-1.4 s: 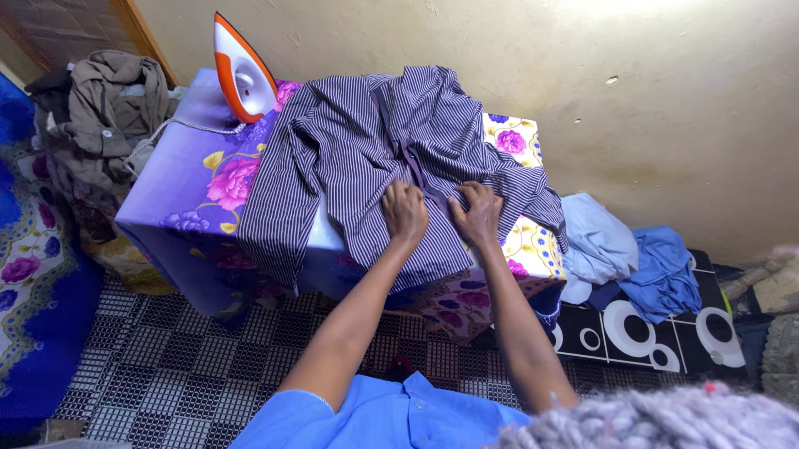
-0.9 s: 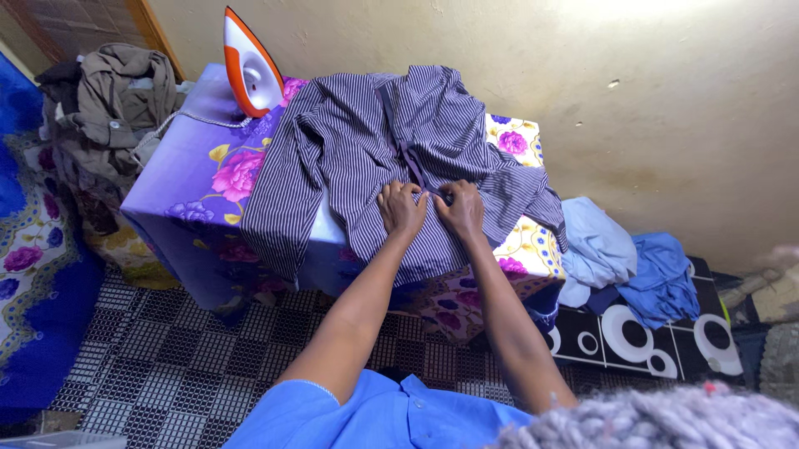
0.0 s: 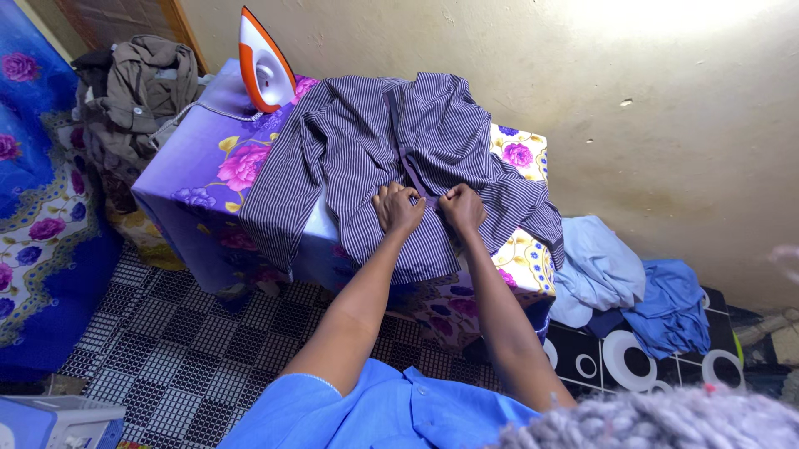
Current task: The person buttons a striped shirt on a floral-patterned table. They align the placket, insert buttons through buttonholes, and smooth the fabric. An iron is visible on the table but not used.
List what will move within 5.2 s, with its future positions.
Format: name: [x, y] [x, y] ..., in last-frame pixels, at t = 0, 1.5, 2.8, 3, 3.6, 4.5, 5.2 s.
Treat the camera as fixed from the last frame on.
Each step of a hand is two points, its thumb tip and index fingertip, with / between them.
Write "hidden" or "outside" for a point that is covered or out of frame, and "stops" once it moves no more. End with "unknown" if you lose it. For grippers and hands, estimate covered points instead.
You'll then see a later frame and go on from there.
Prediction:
purple and white striped shirt: [407, 172] [405, 171] [407, 173] [408, 174] [405, 177] [521, 211] [604, 218]
left hand: [424, 200]/[415, 201] [419, 196]/[416, 197] [415, 196]/[409, 194] [415, 197]/[405, 188] [329, 117]/[302, 110] [479, 88]/[479, 91] [708, 81]/[738, 79]
right hand: [445, 198]/[449, 196] [427, 197]/[430, 194] [424, 198]/[427, 198] [425, 199]/[429, 199] [482, 125]/[490, 123] [670, 196]/[677, 186] [668, 199]/[688, 185]

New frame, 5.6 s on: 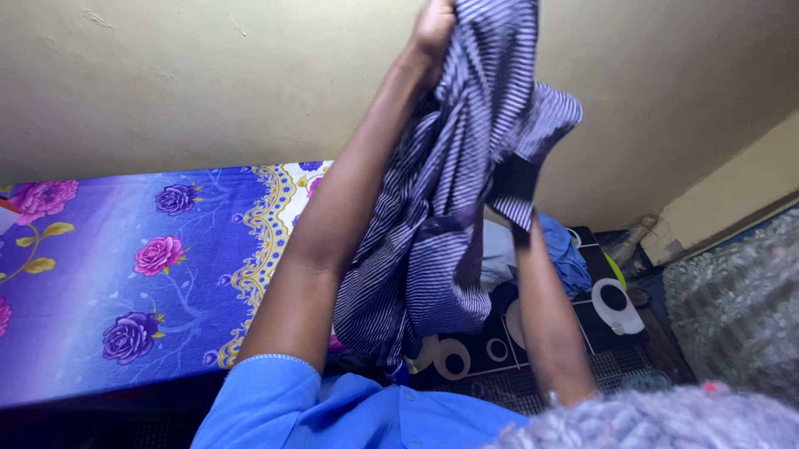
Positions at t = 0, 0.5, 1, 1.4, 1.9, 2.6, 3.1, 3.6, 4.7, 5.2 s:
purple and white striped shirt: [449, 193] [472, 164] [495, 149] [468, 137] [505, 164] [504, 132] [491, 143] [483, 165] [498, 147] [502, 125]
left hand: [465, 2]/[495, 14] [412, 67]/[387, 58] [418, 47]/[401, 43] [368, 44]/[367, 24] [420, 166]/[406, 170] [372, 60]/[374, 65] [347, 96]/[341, 93] [386, 96]/[371, 90] [390, 75]/[392, 82] [355, 38]/[357, 48]
right hand: [498, 161]/[497, 148] [598, 88]/[592, 80] [597, 110]/[599, 109] [578, 113]/[587, 97] [637, 50]/[623, 46] [659, 44]/[659, 36] [606, 68]/[609, 63] [576, 78]/[571, 70] [604, 56]/[586, 66] outside

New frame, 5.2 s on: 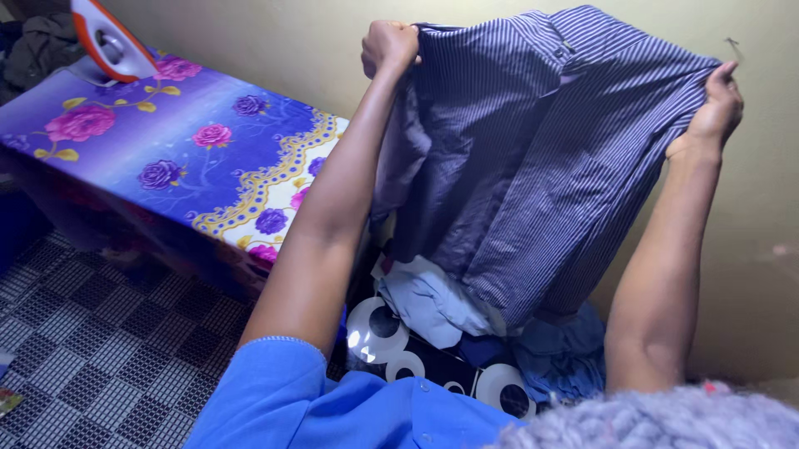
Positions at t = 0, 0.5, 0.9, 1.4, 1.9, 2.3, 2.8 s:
purple and white striped shirt: [524, 162] [471, 53] [307, 126] [278, 116] [212, 97] [270, 138] [260, 91]
left hand: [412, 27]/[412, 37] outside [224, 9]/[220, 14] [201, 26]/[206, 9] outside [183, 131]/[145, 100] [149, 6]/outside
right hand: [730, 63]/[705, 57] outside [329, 46]/[327, 54] [282, 98]/[287, 82] [308, 121]/[332, 92] [339, 165]/[341, 156] [408, 94]/[413, 83]

